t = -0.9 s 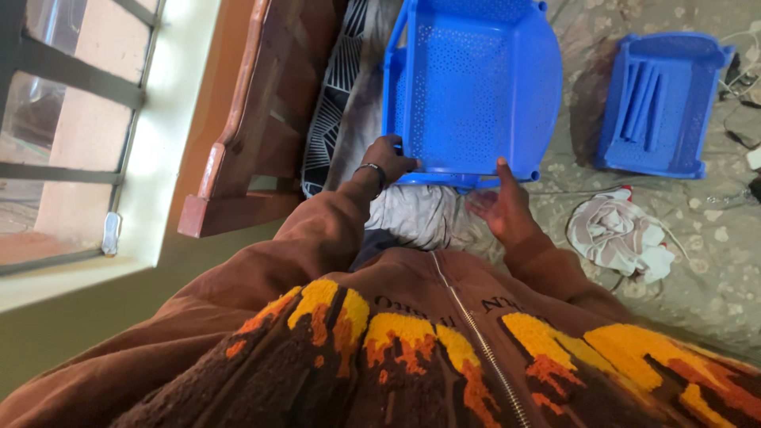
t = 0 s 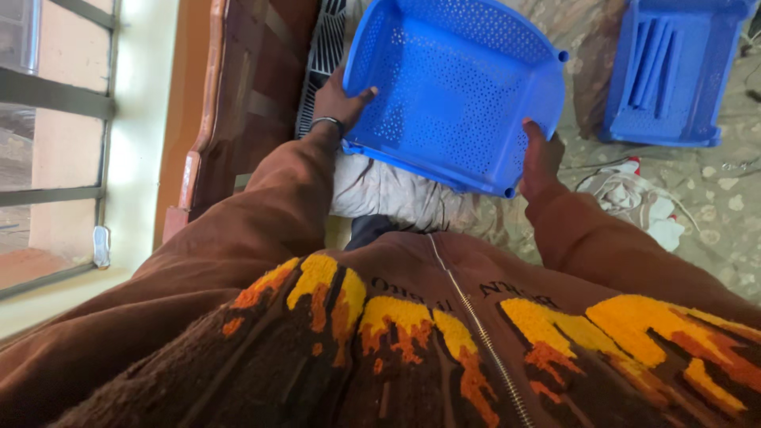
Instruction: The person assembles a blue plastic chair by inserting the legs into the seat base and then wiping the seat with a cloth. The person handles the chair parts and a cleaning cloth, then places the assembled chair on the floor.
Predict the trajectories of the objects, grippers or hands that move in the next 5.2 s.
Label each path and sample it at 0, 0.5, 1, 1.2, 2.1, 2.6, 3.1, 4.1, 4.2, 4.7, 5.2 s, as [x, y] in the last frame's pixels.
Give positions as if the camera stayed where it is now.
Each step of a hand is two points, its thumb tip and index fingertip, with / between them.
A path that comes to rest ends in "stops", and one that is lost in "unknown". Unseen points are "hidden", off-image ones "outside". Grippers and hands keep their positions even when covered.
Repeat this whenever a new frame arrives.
blue plastic two-tier basket rack: [449, 97] [452, 102] [456, 98] [450, 95] [440, 84] [433, 90] [438, 97] [431, 59] [427, 58] [451, 38] [451, 38]
left hand: [374, 91]/[349, 73] [365, 94]/[357, 100] [353, 58]/[369, 66] [353, 58]/[362, 75] [325, 41]/[342, 64] [340, 80]/[293, 24] [351, 57]/[331, 29] [344, 125]/[340, 88] [346, 128]/[338, 93] [363, 134]/[347, 105] [437, 84]/[449, 87]
right hand: [521, 125]/[521, 118] [538, 129]/[522, 148] [580, 118]/[555, 103] [570, 92]/[544, 88] [544, 47]/[553, 26] [538, 42]/[559, 17] [528, 61]/[555, 21] [508, 134]/[534, 105] [515, 132]/[536, 109] [529, 141]/[544, 126] [547, 149]/[551, 144]

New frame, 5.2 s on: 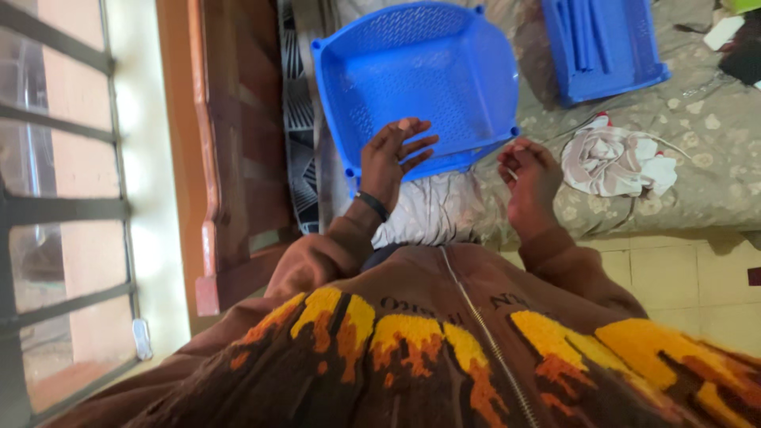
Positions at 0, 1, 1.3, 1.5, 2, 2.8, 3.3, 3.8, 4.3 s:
blue plastic two-tier basket rack: [416, 93] [416, 93] [416, 93] [416, 93] [416, 93] [416, 93] [416, 93] [416, 93] [419, 77]
blue plastic leg tube: [567, 33] [567, 33] [581, 39] [583, 36] outside [348, 139] [359, 117] [368, 115] [355, 135]
left hand: [404, 124]/[416, 123] [540, 43]/[565, 53] [507, 62]/[531, 73] [502, 59]/[527, 70] [479, 58]/[497, 62] [297, 76]/[314, 83] [283, 78]/[313, 87] [292, 151]/[293, 133] [380, 163]/[360, 145]
right hand: [519, 147]/[521, 142] [566, 88]/[563, 81] [557, 88]/[560, 87] [567, 95]/[569, 93] [560, 97]/[568, 84] [434, 152]/[423, 171] [421, 122]/[422, 134] [424, 117]/[428, 115] [427, 127]/[436, 113]

